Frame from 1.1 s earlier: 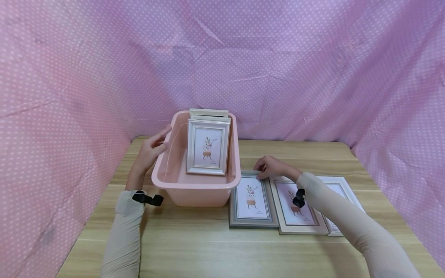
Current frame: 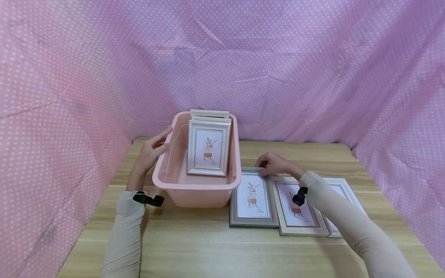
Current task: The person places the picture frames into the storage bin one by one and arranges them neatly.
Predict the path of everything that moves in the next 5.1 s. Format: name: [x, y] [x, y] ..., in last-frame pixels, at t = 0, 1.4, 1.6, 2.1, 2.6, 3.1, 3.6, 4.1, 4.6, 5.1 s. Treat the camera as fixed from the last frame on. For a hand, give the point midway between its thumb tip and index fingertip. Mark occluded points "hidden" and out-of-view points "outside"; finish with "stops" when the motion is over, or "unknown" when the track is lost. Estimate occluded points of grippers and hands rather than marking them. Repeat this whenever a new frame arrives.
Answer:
silver-grey picture frame: [252, 196] [255, 193] [255, 193] [256, 193] [263, 187] [271, 171] [271, 152] [269, 134] [271, 120] [259, 109]
right hand: [256, 173] [262, 166] [262, 166] [263, 165] [268, 157] [276, 144] [282, 124] [285, 105] [291, 89] [286, 80]

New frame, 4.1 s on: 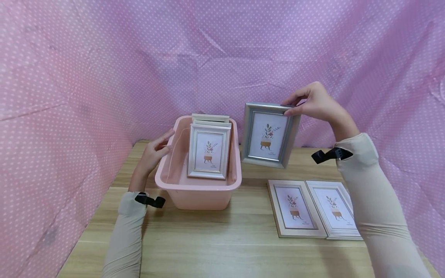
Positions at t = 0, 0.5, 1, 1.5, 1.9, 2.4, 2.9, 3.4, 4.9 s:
silver-grey picture frame: [268, 136] [269, 123] [259, 112] [237, 110] [222, 119] [217, 119] [216, 128] [215, 136] [212, 152]
right hand: [283, 109] [288, 95] [284, 86] [261, 83] [244, 90] [238, 91] [235, 101] [233, 112] [224, 130]

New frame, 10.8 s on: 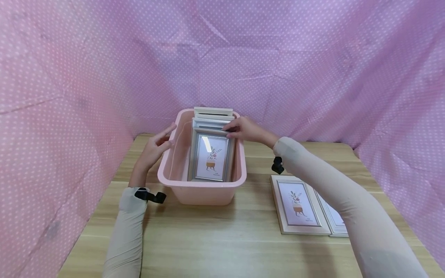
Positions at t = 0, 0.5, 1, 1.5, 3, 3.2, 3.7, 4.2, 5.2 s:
right hand: [223, 133] [223, 134] [223, 136] [224, 137] [255, 144] [263, 151] [281, 168] [287, 181] [287, 180]

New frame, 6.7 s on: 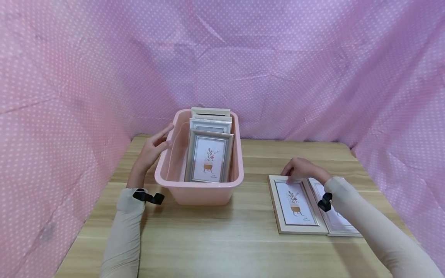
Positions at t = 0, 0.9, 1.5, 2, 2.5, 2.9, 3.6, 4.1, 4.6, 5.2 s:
cream wooden picture frame: [294, 203] [293, 203] [292, 202] [291, 202] [292, 202] [292, 202] [292, 200] [285, 193] [283, 193] [277, 182]
right hand: [285, 180] [286, 182] [284, 178] [284, 181] [284, 181] [284, 180] [284, 174] [285, 167] [286, 165] [282, 158]

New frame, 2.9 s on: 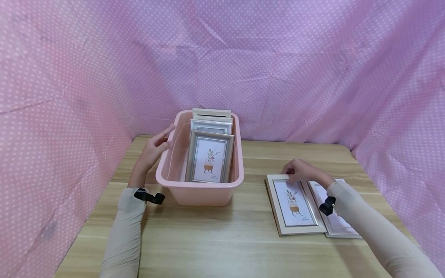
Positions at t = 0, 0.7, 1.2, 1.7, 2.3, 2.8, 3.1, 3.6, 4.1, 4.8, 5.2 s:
cream wooden picture frame: [293, 203] [294, 201] [286, 194] [285, 194] [279, 182] [281, 169] [282, 157] [281, 134] [277, 120] [243, 120] [231, 123]
right hand: [285, 181] [285, 175] [286, 168] [288, 166] [283, 159] [286, 147] [291, 134] [298, 108] [298, 93] [263, 91] [245, 93]

